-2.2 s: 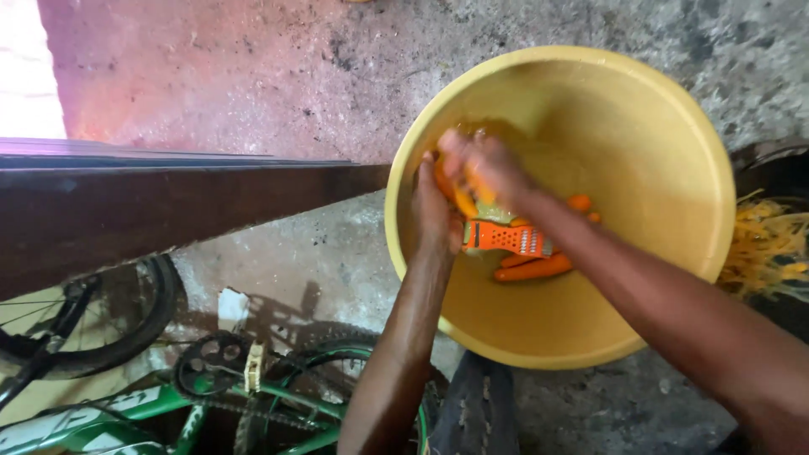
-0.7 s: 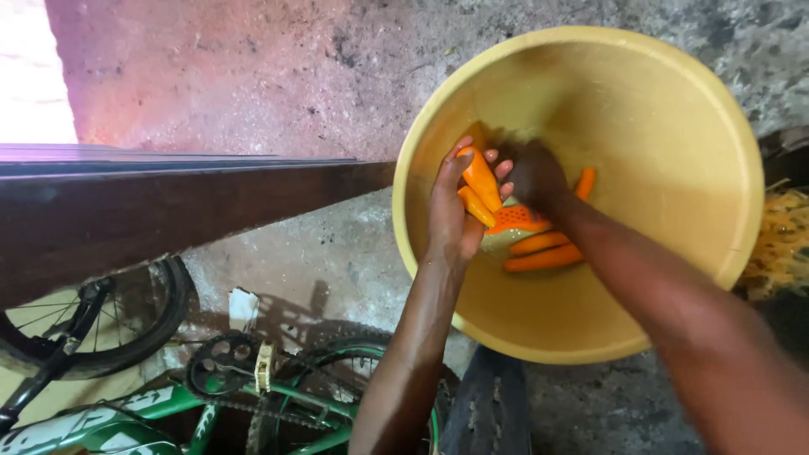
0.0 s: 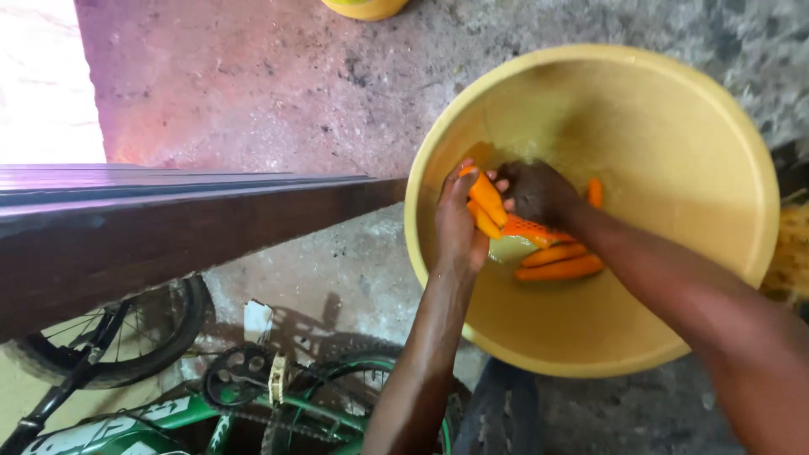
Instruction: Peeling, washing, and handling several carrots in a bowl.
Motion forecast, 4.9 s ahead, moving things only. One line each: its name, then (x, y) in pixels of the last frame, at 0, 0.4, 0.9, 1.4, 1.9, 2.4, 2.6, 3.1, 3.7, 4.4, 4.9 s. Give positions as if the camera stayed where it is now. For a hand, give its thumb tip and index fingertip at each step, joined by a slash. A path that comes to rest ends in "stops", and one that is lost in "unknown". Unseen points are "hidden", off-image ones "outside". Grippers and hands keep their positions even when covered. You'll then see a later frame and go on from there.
bunch of peeled carrots: (485, 202) (482, 201) (468, 193) (481, 199) (476, 200) (483, 201) (478, 203) (480, 203) (476, 204) (470, 196) (471, 197)
large peeled carrot: hidden (504, 149) (455, 195) (467, 205) (459, 207) (465, 210) (462, 212) (464, 212) (458, 213) (443, 212) (442, 211)
peeled carrot: (594, 195) (594, 195) (594, 195) (588, 233) (511, 145) hidden hidden hidden (532, 121) (456, 178) (454, 176)
left hand: (468, 174)/(471, 160) (471, 172)/(471, 157) (449, 165)/(463, 151) (471, 192)/(476, 140) (463, 196)/(471, 141) (469, 196)/(479, 148) (465, 196)/(474, 149) (467, 193)/(474, 151) (459, 185)/(472, 151) (429, 184)/(454, 142) (427, 184)/(459, 136)
right hand: (509, 192)/(509, 172) (494, 167)/(504, 156) (502, 143)/(489, 140) (560, 203)/(565, 188) (501, 191)/(498, 172) (510, 173)/(508, 153) (516, 159)/(506, 158) (513, 175)/(505, 169) (522, 126)/(531, 93) (521, 166)/(520, 161) (524, 267)/(518, 245)

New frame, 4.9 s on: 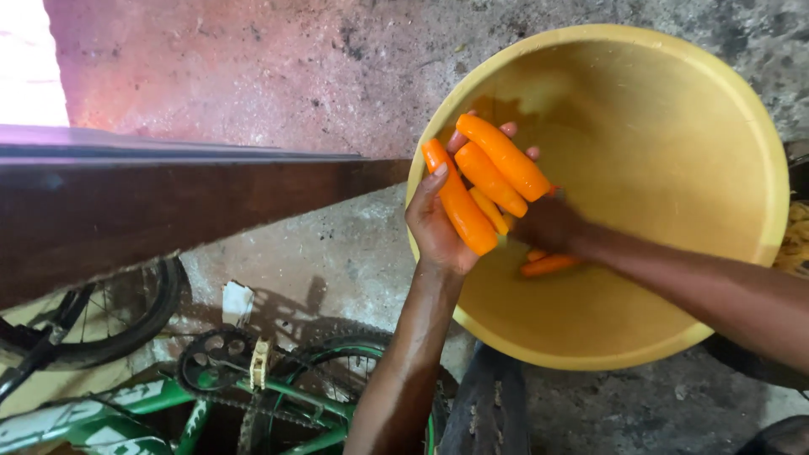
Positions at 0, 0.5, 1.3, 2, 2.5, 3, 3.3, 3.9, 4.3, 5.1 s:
bunch of peeled carrots: (485, 183) (493, 181) (489, 184) (532, 186) (483, 188) (479, 196) (478, 196) (482, 193) stops
large peeled carrot: (460, 197) (469, 198) (468, 202) (508, 204) (469, 212) (470, 229) (470, 227) (474, 223) stops
peeled carrot: (503, 157) (510, 155) (511, 157) (563, 163) (505, 163) stops
short peeled carrot: hidden hidden hidden hidden (583, 107) (462, 191) (462, 190) (465, 188) stops
left hand: (439, 168)/(474, 118) (448, 162)/(478, 121) (454, 174)/(473, 140) (497, 169)/(519, 137) (455, 180)/(463, 150) (456, 180)/(466, 143) (455, 180)/(464, 143) (456, 178)/(463, 141) (453, 177)/(463, 138) (454, 175)/(470, 140)
right hand: (523, 257)/(518, 235) (509, 213)/(507, 190) (534, 177)/(545, 154) (527, 169)/(536, 154) (571, 137)/(584, 82) (552, 142)/(556, 122) (547, 248)/(557, 237) (531, 157)/(534, 140) (506, 175)/(510, 160) (522, 158)/(535, 153)

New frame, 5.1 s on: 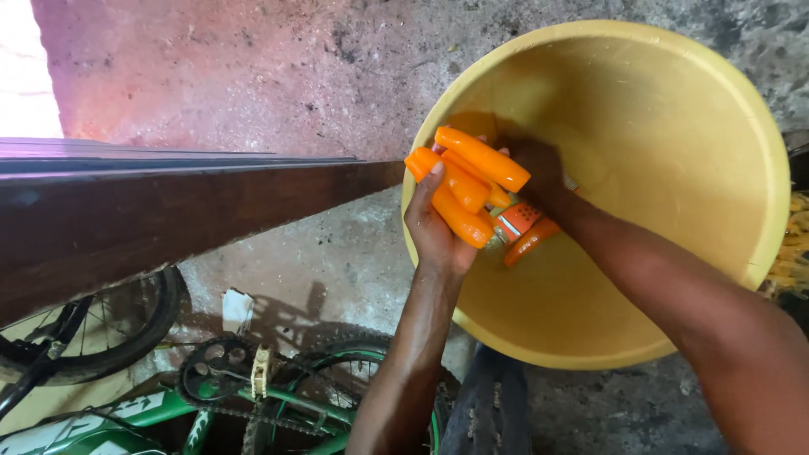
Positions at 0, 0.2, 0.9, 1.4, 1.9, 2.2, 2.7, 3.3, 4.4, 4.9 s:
peeled carrot: (483, 158) (488, 160) (488, 163) (483, 160) (477, 158) (483, 157) (486, 150) (495, 159) (498, 170) (485, 168)
short peeled carrot: (453, 178) (458, 180) (458, 181) (455, 188) (452, 195) (460, 194) (462, 188) (471, 196) (474, 204) (465, 202)
peeled carrot: hidden hidden (551, 83) (447, 166) (448, 165) (456, 162) (459, 156) (471, 164) (475, 174) (466, 174)
peeled carrot: (531, 241) (531, 241) (531, 241) (531, 241) (519, 249) (506, 252) hidden hidden hidden (536, 92)
left hand: (436, 168)/(452, 134) (442, 168)/(458, 134) (442, 171)/(456, 137) (435, 171)/(449, 140) (426, 171)/(443, 134) (434, 167)/(454, 133) (434, 166)/(457, 133) (443, 169)/(462, 138) (449, 177)/(469, 147) (432, 174)/(452, 147)
right hand: (508, 154)/(520, 149) (507, 141)/(523, 140) (521, 102)/(539, 50) (470, 174)/(460, 148) (539, 243)/(532, 232) (522, 260)/(518, 253) (510, 203)/(508, 195) (501, 192)/(504, 180) (500, 172)/(513, 168) (515, 124)/(547, 89)

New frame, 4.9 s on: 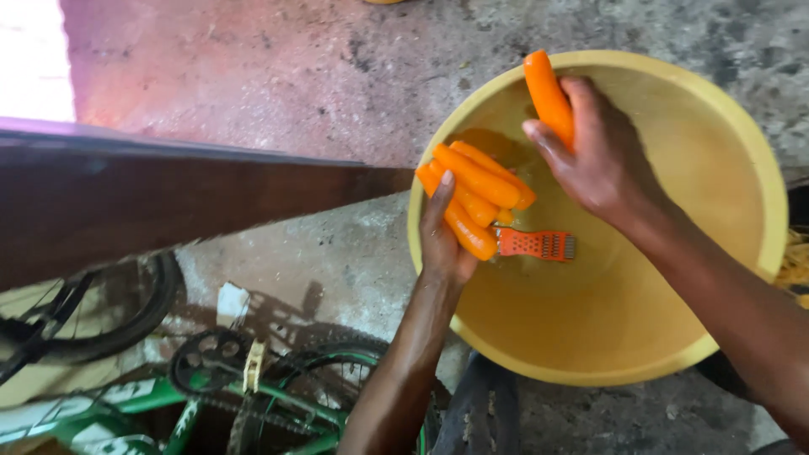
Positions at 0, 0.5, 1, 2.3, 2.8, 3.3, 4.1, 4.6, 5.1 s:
yellow plastic bowl: (598, 217) (598, 217) (598, 217) (606, 216) (638, 246) (656, 236) outside outside outside
orange peeler-grater: (533, 244) (533, 244) (533, 244) (603, 370) (599, 393) (617, 384) outside hidden hidden
bunch of peeled carrots: (473, 196) (456, 174) (459, 194) (523, 209) (502, 235) (515, 212) (569, 271) (587, 248) (572, 230)
peeled carrot: (496, 173) (480, 142) (484, 162) (530, 166) (506, 200) (521, 169) (524, 163) (557, 171) (553, 163)
peeled carrot: (550, 101) (463, 210) (443, 217) (483, 229) (464, 252) (470, 234) (509, 333) (527, 293) (518, 270)
left hand: (444, 176)/(464, 152) (419, 175)/(466, 153) (411, 176)/(455, 135) (452, 185)/(490, 129) (438, 210)/(470, 161) (433, 186)/(480, 127) (398, 229)/(434, 221) (462, 201)/(527, 132) (475, 181)/(518, 103)
right hand: (526, 131)/(559, 99) (451, 228)/(453, 187) (513, 153)/(530, 154) (540, 334)/(534, 306) (504, 386)/(508, 332) (528, 368)/(516, 315) (714, 225)/(801, 156) outside outside

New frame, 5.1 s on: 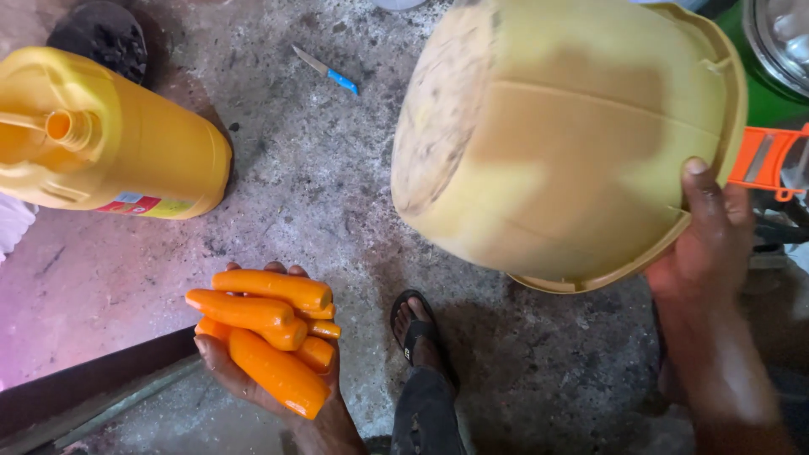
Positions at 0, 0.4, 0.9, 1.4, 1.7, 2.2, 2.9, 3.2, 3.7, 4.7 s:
yellow plastic bowl: (571, 142) (556, 157) (298, 180) (348, 211) (356, 233) (356, 233) (356, 233) (356, 228) (477, 279) (555, 295)
orange peeler-grater: (765, 161) (718, 183) (376, 166) (352, 310) (388, 226) (388, 226) (388, 226) (388, 226) (388, 226) (459, 270)
black wok with carrot peels: (579, 199) (579, 199) (579, 199) (579, 199) (579, 199) (579, 199) (602, 124) (617, 58) outside outside
bunch of peeled carrots: (268, 331) (266, 332) (220, 373) (258, 353) (332, 282) (398, 263) (510, 291) stops
peeled carrot: (273, 287) (272, 288) (218, 329) (257, 311) (342, 253) hidden hidden hidden hidden hidden
peeled carrot: (272, 369) (270, 370) (227, 417) (261, 391) (330, 308) hidden hidden hidden hidden hidden
left hand: (197, 345)/(231, 271) (196, 347)/(231, 277) (141, 399)/(170, 336) (190, 370)/(230, 313) (286, 281)/(308, 246) (381, 263)/(374, 249) (460, 300)/(432, 262) (457, 298)/(450, 253) (568, 390)/(568, 331) (514, 352)/(505, 317)
right hand: (689, 171)/(682, 146) (694, 173)/(683, 133) (369, 203)/(376, 146) (400, 323)/(374, 291) (511, 208)/(502, 202) (677, 267)/(665, 282) (557, 216)/(553, 217) (616, 153)/(592, 160) (574, 148)/(535, 169) (466, 258)/(454, 247)

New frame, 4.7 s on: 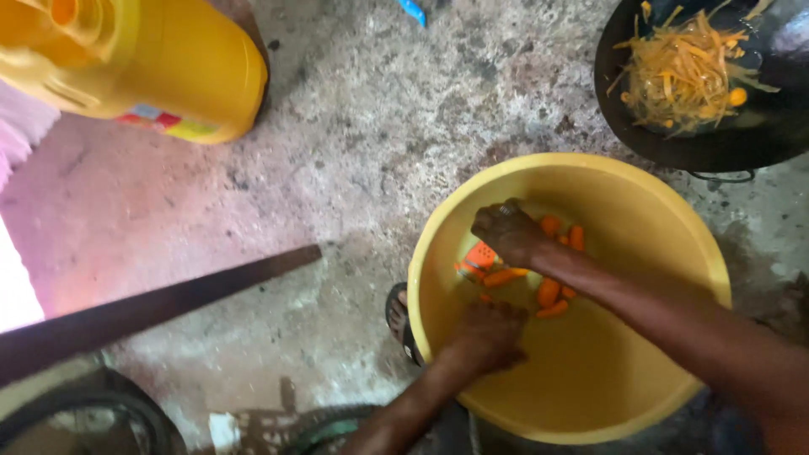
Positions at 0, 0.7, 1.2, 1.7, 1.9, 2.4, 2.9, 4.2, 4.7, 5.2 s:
yellow plastic bowl: (569, 297) (569, 297) (569, 297) (569, 297) (569, 297) (569, 297) (569, 297) (537, 297) outside outside
orange peeler-grater: (480, 258) (565, 236) (556, 312) (551, 396) (571, 363) (564, 441) (515, 295) (528, 398) (560, 410) (604, 438)
peeled carrot: hidden (566, 239) (597, 289) (617, 240) (656, 228) (628, 260) (607, 237) (512, 359) outside outside
left hand: (521, 352)/(518, 315) (509, 340)/(481, 257) (588, 304)/(520, 233) (536, 396)/(478, 294) (576, 439)/(532, 330) (543, 370)/(587, 308) (450, 238)/(477, 207) (506, 325)/(520, 275) (525, 360)/(537, 319) (561, 358)/(579, 332)
right hand: (488, 246)/(478, 232) (572, 263)/(571, 239) (574, 317)/(571, 266) (581, 258)/(571, 235) (603, 232)/(595, 218) (589, 288)/(577, 254) (635, 206)/(590, 225) (510, 373)/(517, 349) outside/(659, 428) outside

